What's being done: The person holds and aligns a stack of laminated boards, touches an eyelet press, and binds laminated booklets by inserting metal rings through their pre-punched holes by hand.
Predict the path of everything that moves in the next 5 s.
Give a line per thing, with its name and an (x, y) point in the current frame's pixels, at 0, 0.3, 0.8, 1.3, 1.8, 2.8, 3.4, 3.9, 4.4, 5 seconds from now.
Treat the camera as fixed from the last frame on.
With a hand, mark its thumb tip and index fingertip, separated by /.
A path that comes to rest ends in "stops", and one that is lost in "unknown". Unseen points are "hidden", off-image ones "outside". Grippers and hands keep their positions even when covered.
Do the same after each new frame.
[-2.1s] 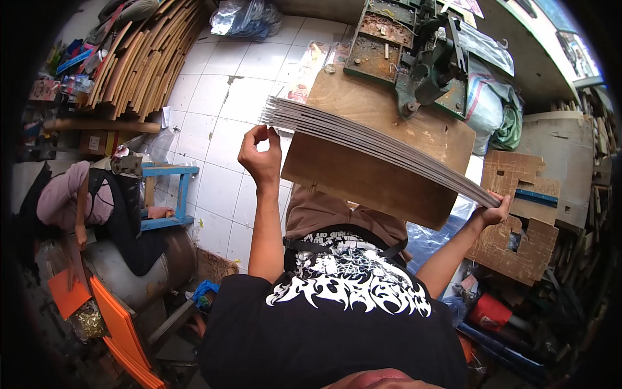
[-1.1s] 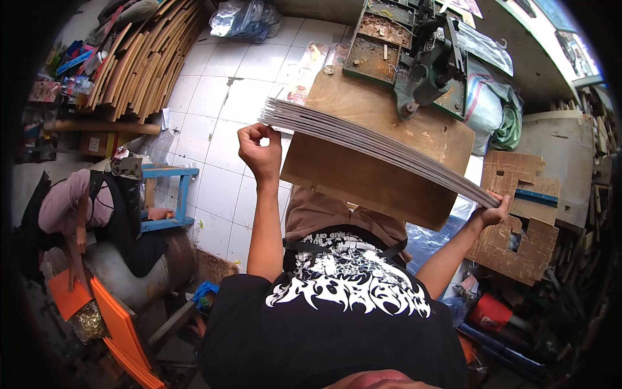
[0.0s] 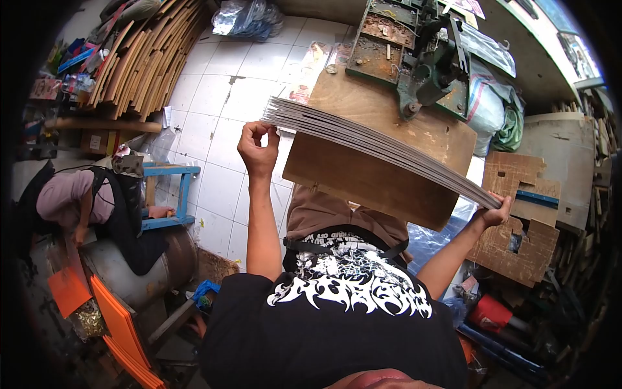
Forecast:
stack of laminated boards: (379, 148) (379, 148) (380, 149) (380, 148) (380, 148) (400, 154) (409, 161) (395, 159) (398, 153) (401, 150)
left hand: (274, 128)/(267, 131) (275, 130)/(270, 129) (273, 127)/(270, 130) (273, 127)/(270, 129) (273, 128)/(270, 128) (273, 96)/(290, 105) (269, 93)/(286, 103) stops

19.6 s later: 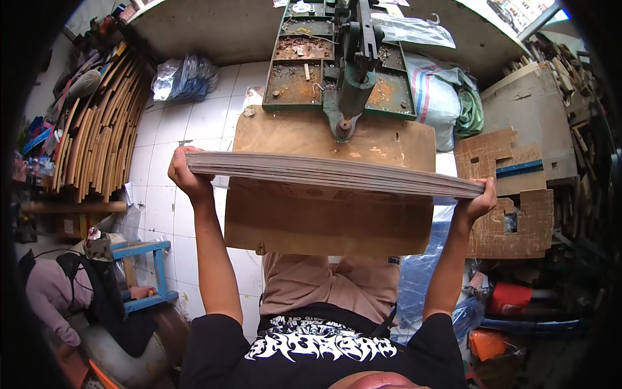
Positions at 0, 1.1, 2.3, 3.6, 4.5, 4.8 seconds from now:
stack of laminated boards: (332, 176) (321, 172) (308, 171) stops

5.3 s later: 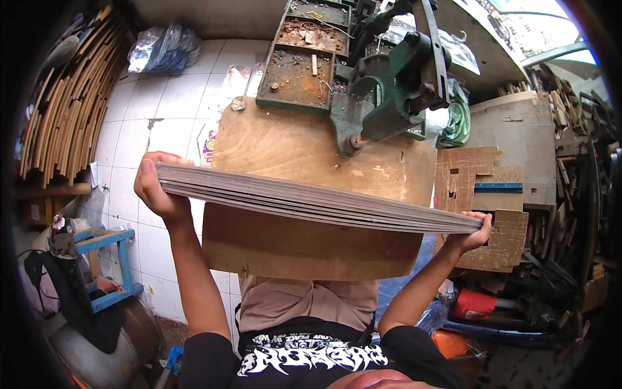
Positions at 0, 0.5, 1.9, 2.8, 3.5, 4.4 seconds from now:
stack of laminated boards: (319, 202) (319, 202) (326, 202) (353, 210) (363, 211) (345, 209)

